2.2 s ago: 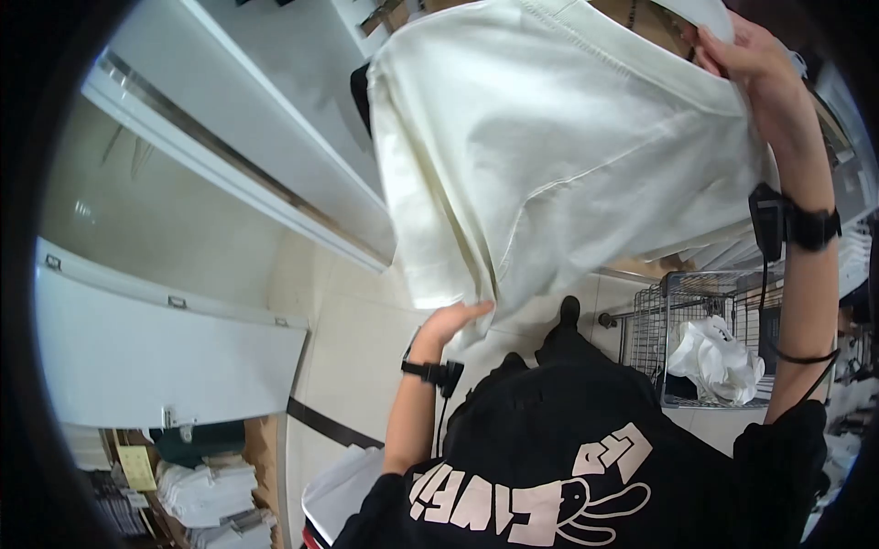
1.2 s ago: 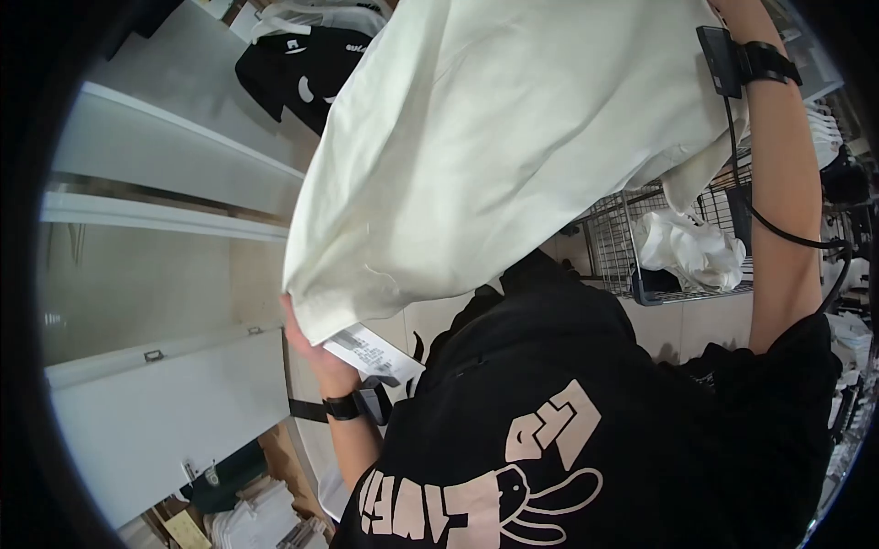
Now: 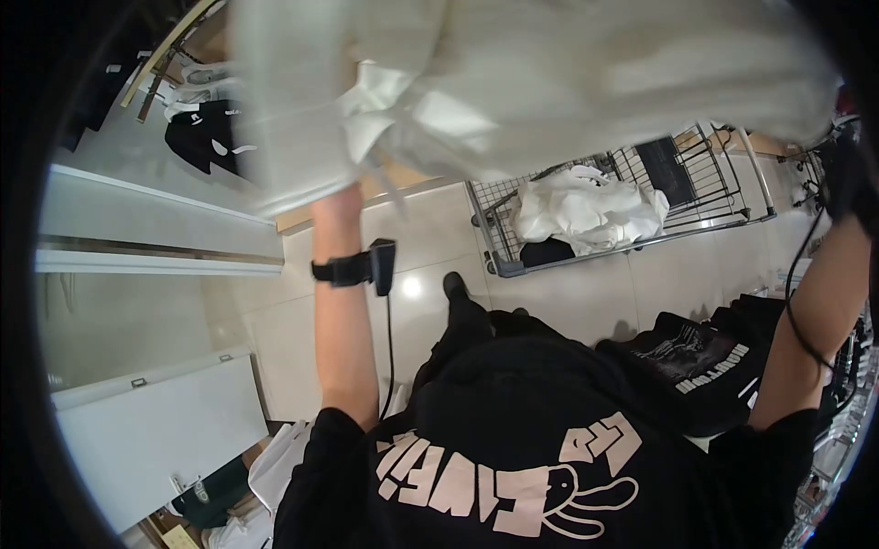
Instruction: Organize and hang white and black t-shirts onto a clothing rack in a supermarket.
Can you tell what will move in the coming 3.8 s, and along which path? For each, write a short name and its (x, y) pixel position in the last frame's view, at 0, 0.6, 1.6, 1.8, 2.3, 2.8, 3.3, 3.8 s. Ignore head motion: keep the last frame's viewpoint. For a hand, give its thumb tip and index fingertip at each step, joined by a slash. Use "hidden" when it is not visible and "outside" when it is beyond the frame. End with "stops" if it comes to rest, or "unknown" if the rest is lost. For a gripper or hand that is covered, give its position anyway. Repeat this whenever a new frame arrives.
white t-shirt on a white hanger: (549, 75) (721, 134) (649, 87) (593, 102) (560, 188) (594, 191) (592, 151) (546, 202)
left hand: (332, 129)/(336, 116) (597, 134)/(598, 140) (572, 85)/(557, 75) (569, 121)/(551, 117) (554, 263)/(544, 264) (598, 276)/(588, 271) (579, 216)/(566, 214) (539, 242)/(538, 243)

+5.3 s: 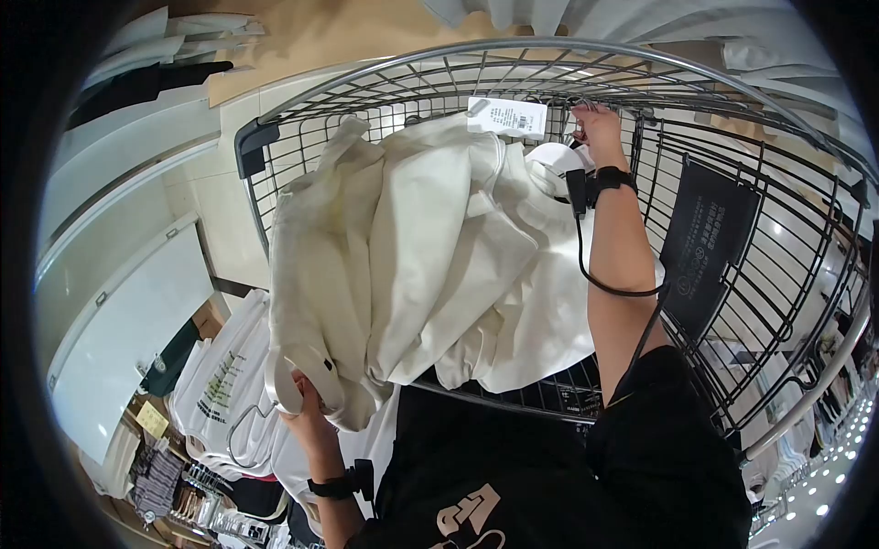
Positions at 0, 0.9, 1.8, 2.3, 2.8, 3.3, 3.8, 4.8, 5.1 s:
white t-shirt on a white hanger: (385, 261) (383, 254) (381, 245) (241, 277) (79, 306) (114, 284) (154, 106) hidden hidden
left hand: (305, 377)/(307, 369) (308, 375)/(310, 369) (298, 376)/(305, 373) (142, 453)/(134, 443) unknown
right hand: (570, 104)/(577, 106) (563, 105)/(583, 101) (535, 164)/(537, 142) (468, 269)/(490, 239) unknown

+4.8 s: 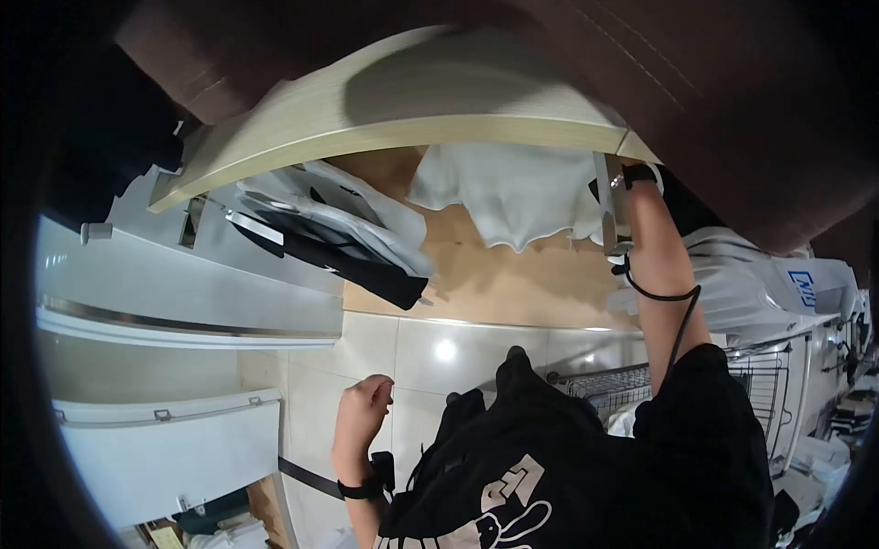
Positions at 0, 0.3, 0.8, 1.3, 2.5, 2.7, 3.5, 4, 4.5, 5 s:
white t-shirt on a white hanger: (515, 185) (514, 179) (531, 209) stops
white t-shirt on a white hanger: (625, 423) (625, 423) (625, 423) (625, 423) (669, 438) (666, 441) (662, 444) (687, 454) (706, 478) (618, 452)
white t-shirt on a white hanger: hidden hidden hidden hidden hidden hidden hidden hidden (688, 441) (566, 506)
left hand: (387, 382)/(390, 381) (396, 415)/(397, 413) (437, 491)/(435, 489) (496, 514)/(494, 510) (637, 501)/(633, 499) (635, 502)/(630, 502) (622, 508)/(619, 510) (626, 507)/(620, 507) (531, 524)/(530, 520) (391, 523)/(396, 520)
right hand: (596, 102)/(608, 85) (587, 145)/(596, 127) (580, 474)/(591, 468) (634, 478)/(637, 473) (664, 395)/(664, 385) (662, 401)/(665, 386) (664, 409)/(661, 402) (688, 426)/(692, 411) (770, 482)/(784, 464) unknown

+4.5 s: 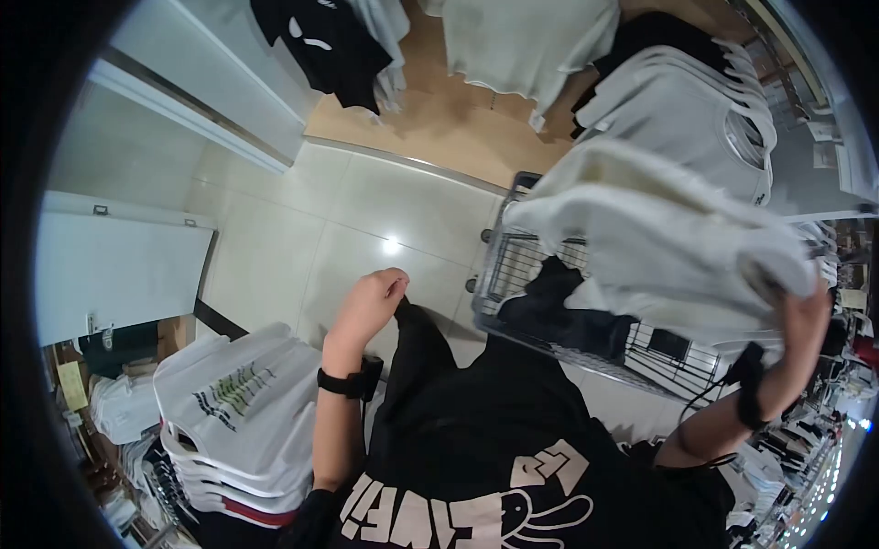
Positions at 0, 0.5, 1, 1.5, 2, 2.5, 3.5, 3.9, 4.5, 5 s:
white t-shirt on a white hanger: (666, 261) outside (239, 35) (331, 35) outside outside (519, 11) outside outside outside
white t-shirt on a white hanger: (632, 172) (438, 88) (264, 69) (329, 128) (361, 103) (372, 85) (332, 101) (369, 98) (407, 110) (462, 71)
left hand: (402, 281)/(403, 281) (242, 235)/(250, 239) (141, 113)/(142, 103) (309, 42)/(309, 39) outside outside (286, 25)/(278, 21) (311, 22)/(303, 15) (369, 10)/(363, 0) outside

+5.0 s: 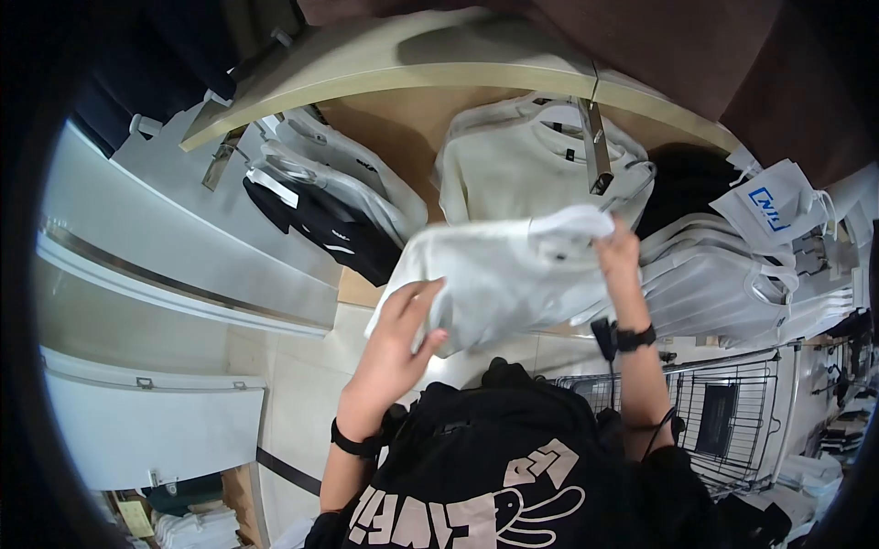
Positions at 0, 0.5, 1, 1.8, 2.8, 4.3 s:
white t-shirt on a white hanger: (501, 281) (535, 207) (531, 213) stops
black t-shirt on a white hanger: hidden hidden hidden (628, 465) (621, 446) (711, 469)
left hand: (443, 329)/(440, 282) (400, 360)/(398, 342) (403, 399)/(399, 382) (501, 511)/(505, 503) (562, 500)/(539, 485) (496, 498)/(495, 499)
right hand: (591, 237)/(604, 213) (587, 132)/(574, 129) (590, 241)/(608, 210) (551, 488)/(572, 474) (649, 408)/(651, 403) (800, 491)/(820, 468)

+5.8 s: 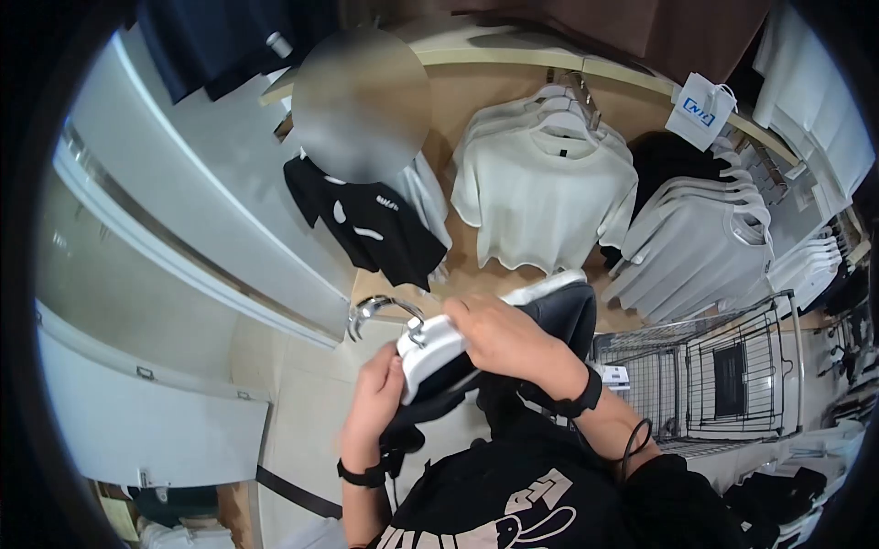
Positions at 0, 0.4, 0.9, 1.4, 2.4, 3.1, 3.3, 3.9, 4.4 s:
black t-shirt on a white hanger: (508, 357) (550, 299) (587, 248) (553, 258) (593, 266) (626, 269) (595, 268) (559, 215) (538, 178)
white t-shirt on a white hanger: (529, 292) (503, 261) (524, 230) (453, 247) (383, 264) (357, 264) (358, 258) (358, 269) (443, 256)
left hand: (406, 358)/(406, 358) (469, 272)/(461, 280) (506, 232)/(495, 236) (375, 244)/(388, 267) (202, 233)/(212, 260) (170, 232)/(176, 244) (223, 199)/(219, 221) (238, 229)/(244, 249) (405, 240)/(395, 256)
right hand: (471, 324)/(461, 313) (560, 268)/(543, 250) (552, 257)/(544, 244) (630, 189)/(627, 176) (698, 200)/(699, 192) (718, 165)/(716, 155) (694, 158)/(690, 148) (607, 148)/(602, 129) (588, 157)/(602, 142)

